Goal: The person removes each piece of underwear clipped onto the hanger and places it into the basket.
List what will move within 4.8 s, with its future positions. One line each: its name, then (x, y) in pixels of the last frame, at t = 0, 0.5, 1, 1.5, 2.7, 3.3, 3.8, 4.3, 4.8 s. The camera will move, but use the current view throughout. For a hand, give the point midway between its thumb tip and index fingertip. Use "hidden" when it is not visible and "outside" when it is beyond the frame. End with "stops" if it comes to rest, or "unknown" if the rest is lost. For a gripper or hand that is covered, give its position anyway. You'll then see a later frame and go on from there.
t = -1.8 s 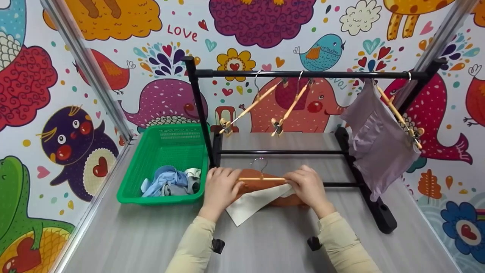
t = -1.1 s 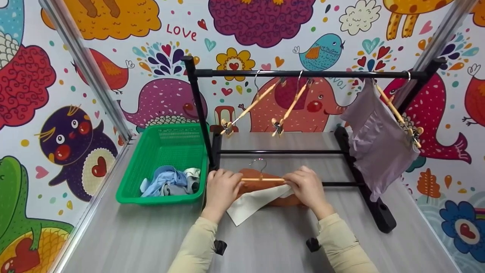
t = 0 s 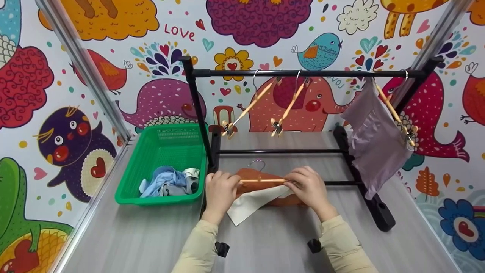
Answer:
right hand: (284, 184) (290, 181) (295, 182) (297, 183) (295, 179) (295, 179) (296, 180) (295, 180) (287, 182)

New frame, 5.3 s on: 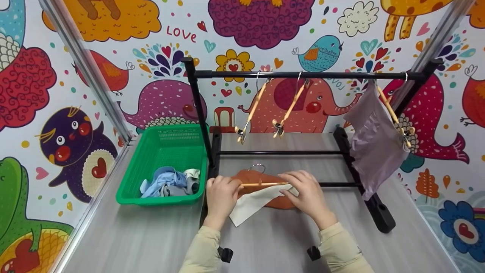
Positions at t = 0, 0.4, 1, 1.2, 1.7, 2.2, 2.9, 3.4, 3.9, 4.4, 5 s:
wooden clip hanger: (260, 185) (261, 186) (262, 186) (263, 186) (263, 186) (266, 186) (275, 185) (285, 184) (290, 183) stops
left hand: (242, 188) (243, 188) (244, 189) (245, 189) (246, 189) (248, 186) (254, 189) (259, 196) (258, 196) (257, 196) (257, 202)
right hand: (279, 186) (278, 188) (280, 189) (280, 189) (280, 188) (283, 188) (293, 192) (303, 194) (307, 193) stops

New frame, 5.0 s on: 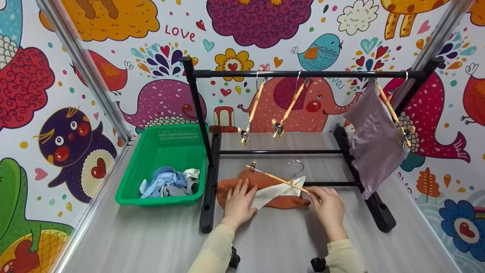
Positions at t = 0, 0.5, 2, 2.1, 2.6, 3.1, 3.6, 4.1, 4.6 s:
left hand: (257, 201) (256, 203) (252, 209) (251, 209) (250, 208) (246, 206) (244, 206) (243, 203) (239, 191)

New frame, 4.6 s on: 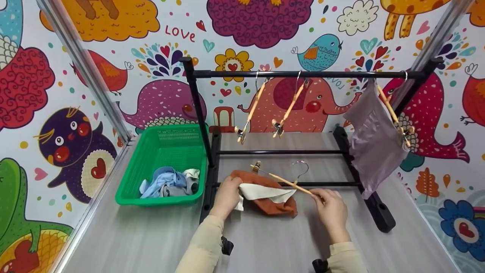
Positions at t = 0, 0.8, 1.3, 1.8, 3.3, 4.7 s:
orange and white underwear: (259, 192) (248, 187) (232, 180) (220, 169) (179, 151) (174, 163)
wooden clip hanger: (294, 185) (296, 183) (300, 181) (306, 179) (314, 172) (320, 161)
left hand: (239, 191) (228, 170) (216, 161) (201, 153) (150, 136) (158, 162)
right hand: (311, 196) (313, 195) (317, 193) (322, 190) (332, 184) (340, 173)

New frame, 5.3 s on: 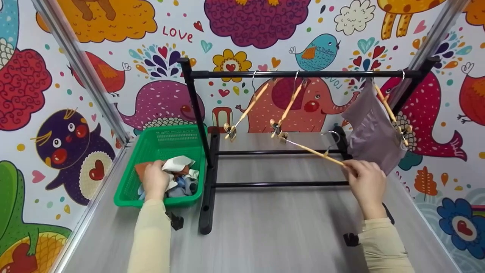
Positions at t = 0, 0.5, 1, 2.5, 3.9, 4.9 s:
wooden clip hanger: (324, 155) (331, 152) (338, 147) (354, 132) (365, 108) (359, 98)
left hand: (165, 172) (169, 173) (175, 171) (201, 178) (216, 182) (232, 187)
right hand: (344, 167) (351, 163) (359, 159) (379, 145) (391, 120) (385, 109)

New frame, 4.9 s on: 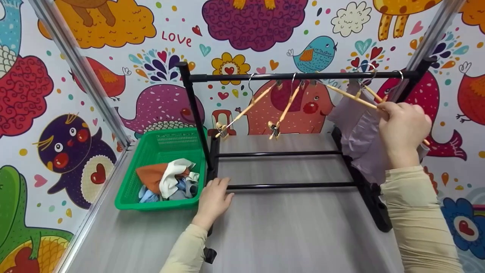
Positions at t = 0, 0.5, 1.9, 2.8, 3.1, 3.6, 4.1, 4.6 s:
mauve underwear: (364, 138) (364, 138) (364, 138) (364, 138) (364, 138) (373, 145) (373, 143) (373, 140)
left hand: (232, 189) (237, 191) (256, 189) (270, 187) (274, 185) (281, 182) (288, 178) (293, 176)
right hand: (383, 109) (376, 114) (372, 121) (392, 112) (397, 116) (397, 125) (402, 128) (407, 128)

